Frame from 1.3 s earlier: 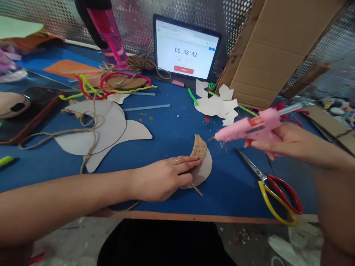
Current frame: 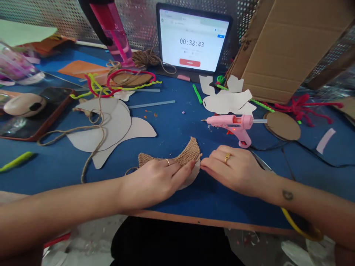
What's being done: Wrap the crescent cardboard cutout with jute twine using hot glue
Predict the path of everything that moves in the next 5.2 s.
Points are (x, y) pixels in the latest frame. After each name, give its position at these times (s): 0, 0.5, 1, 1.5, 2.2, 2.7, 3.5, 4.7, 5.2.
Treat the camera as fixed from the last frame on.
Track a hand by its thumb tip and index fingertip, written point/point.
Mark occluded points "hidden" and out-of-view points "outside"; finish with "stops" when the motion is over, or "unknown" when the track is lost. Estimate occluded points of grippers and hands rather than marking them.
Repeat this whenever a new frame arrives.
left hand: (182, 173)/(192, 164) (188, 170)/(190, 166) (185, 170)/(191, 163) (183, 170)/(191, 164) (183, 174)/(192, 164) (182, 177)/(188, 170) (183, 177)/(190, 169) (182, 179)/(189, 170) (182, 178)/(187, 171)
right hand: (208, 164)/(208, 167) (207, 168)/(198, 162) (209, 169)/(199, 159) (209, 167)/(198, 159) (208, 168)/(198, 159) (207, 167)/(197, 159) (206, 172)/(199, 166) (206, 172)/(193, 163) (208, 170)/(194, 164)

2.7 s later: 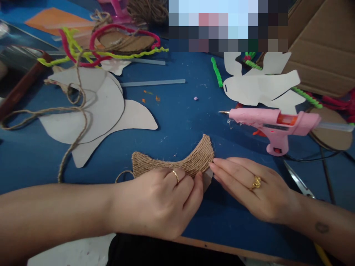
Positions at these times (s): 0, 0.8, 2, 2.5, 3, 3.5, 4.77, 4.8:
loose jute twine strand: (85, 124) (85, 124) (85, 124) (85, 125) (87, 124) (82, 126) (77, 130) (77, 129)
left hand: (192, 194)/(200, 182) (193, 194)/(202, 180) (191, 194)/(200, 182) (191, 195)/(198, 183) (188, 195)/(195, 186) (188, 198)/(194, 187) stops
right hand: (225, 179)/(214, 169) (226, 191)/(215, 179) (225, 188)/(207, 173) (227, 186)/(208, 175) (226, 186)/(205, 176) (228, 183)/(201, 174) (225, 181)/(209, 172) (225, 182)/(209, 173)

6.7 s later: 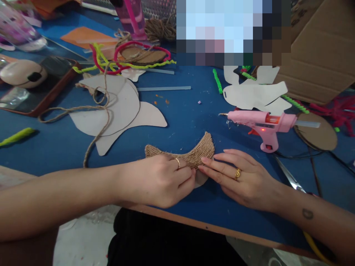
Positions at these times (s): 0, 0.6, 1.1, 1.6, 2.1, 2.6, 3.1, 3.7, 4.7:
pink hot glue gun: (264, 123) (264, 123) (264, 123) (264, 123) (264, 123) (264, 123) (264, 123) (262, 123) (275, 210)
twine-covered cardboard crescent: (190, 159) (199, 163) (201, 166) (200, 170) (200, 167) (199, 164) (200, 165) (197, 171) (203, 180)
red and yellow handled scissors: (301, 190) (301, 190) (302, 199) (306, 144) (310, 82) (223, 91) (220, 96) stops
loose jute twine strand: (108, 120) (98, 120) (86, 126) (88, 129) (87, 124) (96, 114) (99, 118) (98, 126) (99, 126)
left hand: (189, 178)/(190, 176) (195, 180)/(189, 179) (195, 178)/(188, 180) (192, 181)/(190, 181) (191, 178)/(187, 182) (192, 176)/(187, 179) (184, 179)/(189, 181) (184, 170)/(190, 174) (200, 168)/(196, 169)
right hand: (219, 178)/(201, 168) (280, 187)/(270, 183) (308, 214)/(315, 202) unknown

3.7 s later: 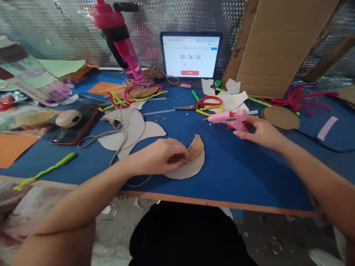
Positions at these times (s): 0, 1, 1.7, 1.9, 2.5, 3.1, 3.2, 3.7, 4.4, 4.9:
pink hot glue gun: (231, 119) (244, 172) (240, 177) (240, 176) (240, 178) (239, 179) (238, 182) (236, 183) (238, 181) (240, 186)
twine-covered cardboard crescent: (190, 159) (196, 166) (192, 169) (192, 170) stops
left hand: (180, 160)/(185, 162) (192, 157)/(190, 159) (193, 156)/(191, 160) (194, 157)/(192, 160) (195, 155)/(195, 160) stops
right hand: (233, 133)/(233, 125) (252, 180)/(245, 173) (250, 183)/(241, 175) (247, 184)/(242, 177) (245, 188)/(246, 186) (245, 187)/(248, 187) (244, 189)/(248, 190) (243, 190)/(246, 193) (243, 188)/(250, 192) (245, 192)/(252, 197)

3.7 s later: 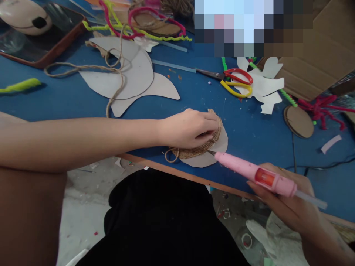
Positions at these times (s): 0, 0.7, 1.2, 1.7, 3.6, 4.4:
pink hot glue gun: (256, 174) (260, 172) (260, 178) (268, 161) (313, 138) (285, 126)
twine-covered cardboard crescent: (201, 148) (201, 149) (204, 150) (204, 150) (209, 147) (216, 143)
loose jute twine strand: (122, 82) (122, 82) (126, 81) (126, 81) (128, 79) (132, 81)
left hand: (210, 133)/(207, 138) (212, 133)/(208, 139) (214, 134)/(208, 140) (214, 134)/(208, 141) (213, 137)/(210, 141) (204, 152)/(203, 153)
right hand: (255, 180)/(258, 184) (255, 179)/(262, 185) (256, 183)/(262, 189) (260, 171)/(263, 171) (294, 148)/(289, 146) (271, 164)/(283, 164)

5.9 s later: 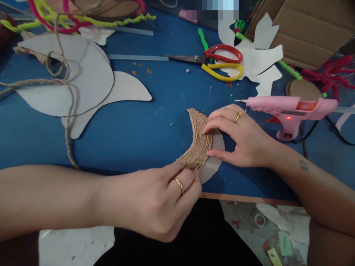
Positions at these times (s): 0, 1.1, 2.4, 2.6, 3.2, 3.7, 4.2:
twine-covered cardboard crescent: (201, 148) (201, 148) (202, 148) (202, 148) (201, 148) (205, 146) (204, 132)
loose jute twine strand: (72, 100) (73, 100) (71, 101) (71, 100) (68, 100) (66, 97) (68, 93)
left hand: (188, 198)/(196, 190) (187, 202)/(193, 193) (187, 198)/(193, 190) (186, 198)/(192, 191) (189, 197)/(192, 188) (183, 178)/(188, 177) (201, 167)/(197, 161)
right hand: (207, 153)/(206, 135) (205, 161)/(205, 135) (202, 162)/(206, 135) (211, 145)/(205, 135) (209, 147)/(205, 134) (211, 161)/(205, 136) (210, 179)/(202, 133)

